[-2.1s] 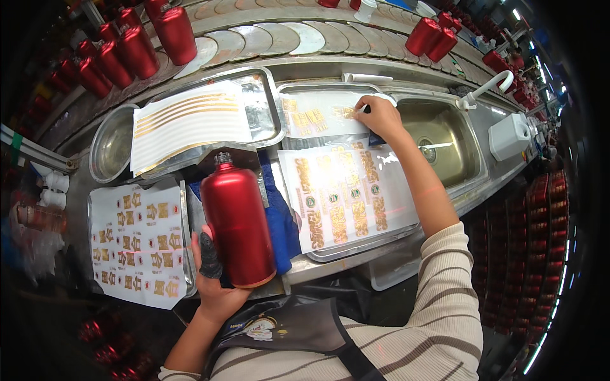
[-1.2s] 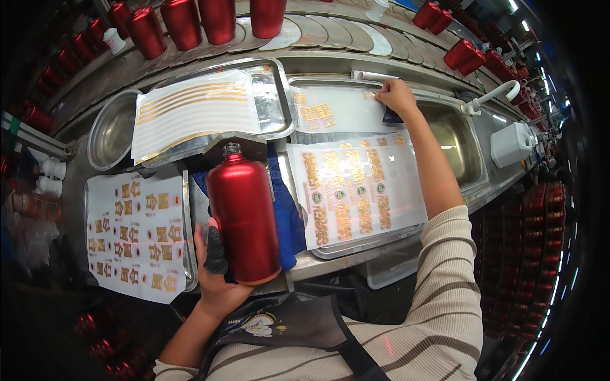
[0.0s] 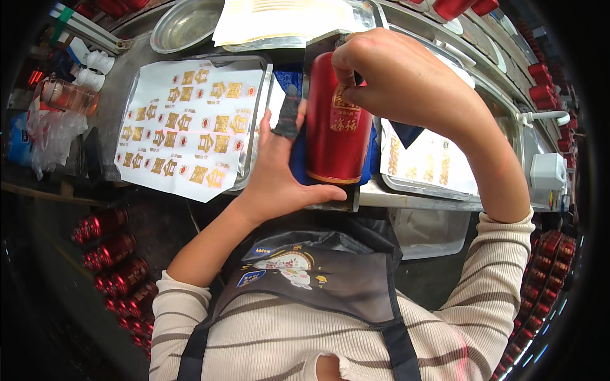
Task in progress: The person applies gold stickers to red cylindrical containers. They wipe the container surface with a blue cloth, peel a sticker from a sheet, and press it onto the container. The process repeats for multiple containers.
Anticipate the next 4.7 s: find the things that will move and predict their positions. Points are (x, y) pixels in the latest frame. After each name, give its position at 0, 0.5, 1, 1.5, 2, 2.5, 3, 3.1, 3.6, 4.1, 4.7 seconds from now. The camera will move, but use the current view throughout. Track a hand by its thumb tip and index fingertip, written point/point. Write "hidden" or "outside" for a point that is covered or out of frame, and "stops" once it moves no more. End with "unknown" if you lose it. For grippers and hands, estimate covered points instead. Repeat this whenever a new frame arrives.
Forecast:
red bottle: (337, 119) (342, 117) (340, 118) (340, 118) (340, 116) (339, 118) (340, 118) (343, 116) (344, 117) (334, 115) (349, 116)
dark blue squeegee: (406, 133) (400, 157) (379, 179) (391, 166) (379, 177) (377, 120) (348, 55) (330, 111) (374, 69) (413, 155) (391, 154)
small gold square-seal sticker: (345, 110) (346, 104) (346, 106) (345, 107) (345, 108) (343, 106) (344, 108) (349, 99) (350, 109) hidden hidden
left hand: (336, 172)/(306, 100) (337, 120)/(318, 78) (339, 118)/(318, 90) (322, 102)/(312, 92) (338, 119)/(317, 82) (339, 131)/(315, 87) (303, 111)/(313, 85) (300, 105)/(312, 81) (310, 128)/(299, 84) (341, 188)/(302, 103) (343, 199)/(330, 109)
right hand: (352, 83)/(356, 77) (379, 86)/(380, 75) (351, 120)/(377, 100) (375, 109)/(378, 98) (353, 117)/(375, 98) (369, 127)/(381, 99) (336, 54)/(329, 34) (342, 144)/(328, 129) (379, 82)/(379, 66) (405, 122)/(405, 130) (361, 147)/(380, 127)

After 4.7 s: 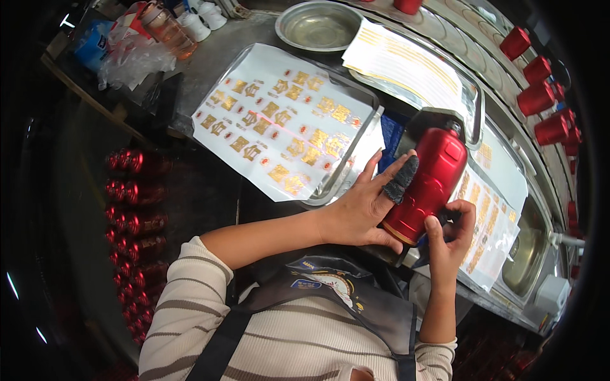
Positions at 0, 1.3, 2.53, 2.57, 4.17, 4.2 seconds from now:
red bottle: (426, 184) (424, 192) (413, 183) stops
dark blue squeegee: (448, 231) (442, 257) (420, 242) stops
gold two-character logo sticker: (308, 81) (298, 72) (426, 177) stops
left hand: (393, 251)/(421, 175) (285, 54)/(282, 49) (456, 142)/(461, 130) (456, 143)/(460, 131) (422, 197)/(410, 153) (422, 197)/(410, 154)
right hand: (429, 216)/(449, 206) (454, 220)/(458, 212) (425, 196)/(455, 174) (427, 197)/(455, 174) (435, 197)/(454, 177) (435, 197)/(454, 177)

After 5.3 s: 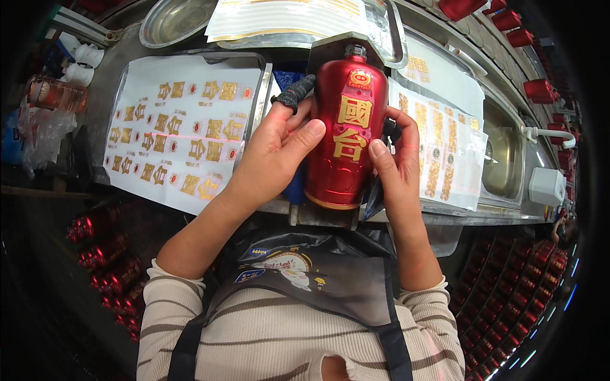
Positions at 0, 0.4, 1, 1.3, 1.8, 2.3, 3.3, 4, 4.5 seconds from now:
dark blue squeegee: (374, 197) (372, 199) (378, 150) (377, 151) (378, 150) (384, 147) (374, 198) (394, 89) (351, 172)
left hand: (330, 127)/(314, 94) (346, 146)/(320, 104) (350, 118)/(326, 96) (350, 116)/(329, 93) (350, 73)/(341, 57) (361, 64)/(341, 61) (341, 138)/(310, 125) (348, 161)/(318, 128) (312, 147)/(310, 119)
right hand: (367, 140)/(385, 108) (372, 140)/(384, 108) (363, 83)/(370, 71) (356, 83)/(366, 74) (359, 89)/(367, 74) (373, 82)/(369, 72) (371, 135)/(385, 102) (387, 92)/(396, 67) (352, 201)/(339, 191)

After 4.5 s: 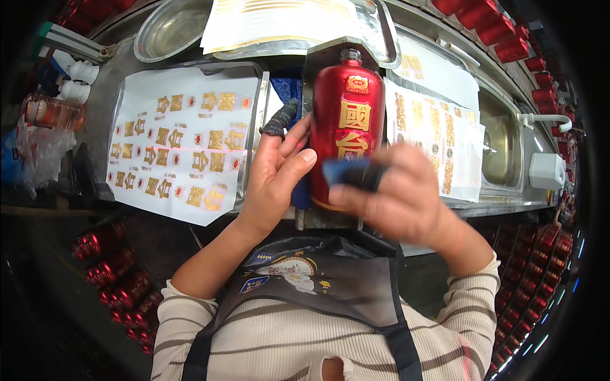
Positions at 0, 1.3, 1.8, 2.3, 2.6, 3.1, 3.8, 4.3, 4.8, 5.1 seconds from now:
red bottle: (347, 131) (340, 131) (342, 132) (341, 132) (346, 135) (341, 132) (320, 129) (342, 134) stops
dark blue squeegee: (351, 174) (381, 178) (376, 182) (394, 91) (347, 203) (398, 143) (470, 184) (487, 199) (460, 233) (399, 229)
gold two-character logo sticker: (354, 122) (346, 119) (350, 125) (347, 115) (351, 120) (338, 119) (315, 113) (349, 120) stops
gold band sticker with green emblem: (449, 152) (449, 152) (449, 152) (449, 152) (449, 152) (449, 152) (462, 160) (468, 154) (383, 233) (340, 176)
left hand: (311, 152)/(307, 125) (345, 141)/(331, 120) (347, 121)/(319, 110) (338, 207)/(338, 182) (277, 178)/(268, 138) (350, 147)/(324, 115) (295, 134)/(287, 107) (356, 186)/(359, 127) (344, 228)/(351, 198) (294, 170)/(285, 146)
right hand: (354, 202)/(340, 194) (349, 156)/(372, 147) (346, 159)/(374, 147) (391, 96)/(403, 71) (342, 217)/(339, 219) (396, 134)/(405, 126) (465, 158)/(476, 159) (482, 161)/(485, 164) (428, 234)/(439, 230) (382, 179)/(386, 181)

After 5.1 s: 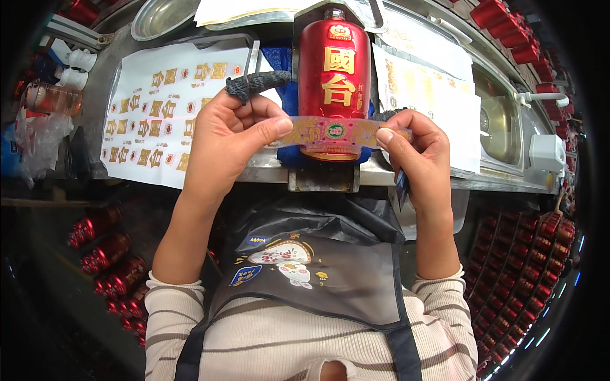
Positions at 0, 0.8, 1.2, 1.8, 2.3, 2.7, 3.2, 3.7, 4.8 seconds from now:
dark blue squeegee: (401, 187) (396, 183) (395, 183) (395, 182) (392, 178) (390, 179) (381, 176) (382, 173) (383, 181)
left hand: (287, 122)/(278, 100) (296, 112)/(287, 103) (298, 113)/(289, 104) (300, 112)/(291, 101) (302, 111)/(293, 102) (301, 112)/(291, 93) (339, 128)/(309, 75) (338, 128)/(310, 78) (316, 139)/(300, 84)
right hand: (379, 134)/(384, 136) (377, 131)/(381, 135) (377, 131)/(381, 136) (375, 131)/(380, 135) (374, 129)/(378, 134) (374, 129)/(375, 128) (358, 123)/(373, 99) (366, 117)/(371, 99) (374, 135)/(375, 100)

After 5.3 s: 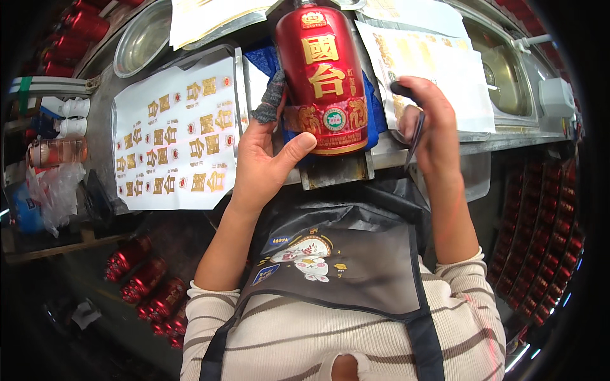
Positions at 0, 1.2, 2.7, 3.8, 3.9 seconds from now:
dark blue squeegee: (415, 140) (390, 115) (396, 147) (360, 135) (355, 135)
left hand: (316, 137)/(288, 84) (342, 134)/(307, 93) (335, 131)/(281, 72) (307, 147)/(294, 104) (326, 161)/(314, 115)
right hand: (417, 83)/(399, 78) (382, 98)/(390, 88) (391, 148)/(396, 119) (351, 185)/(323, 177) (360, 179)/(333, 174)

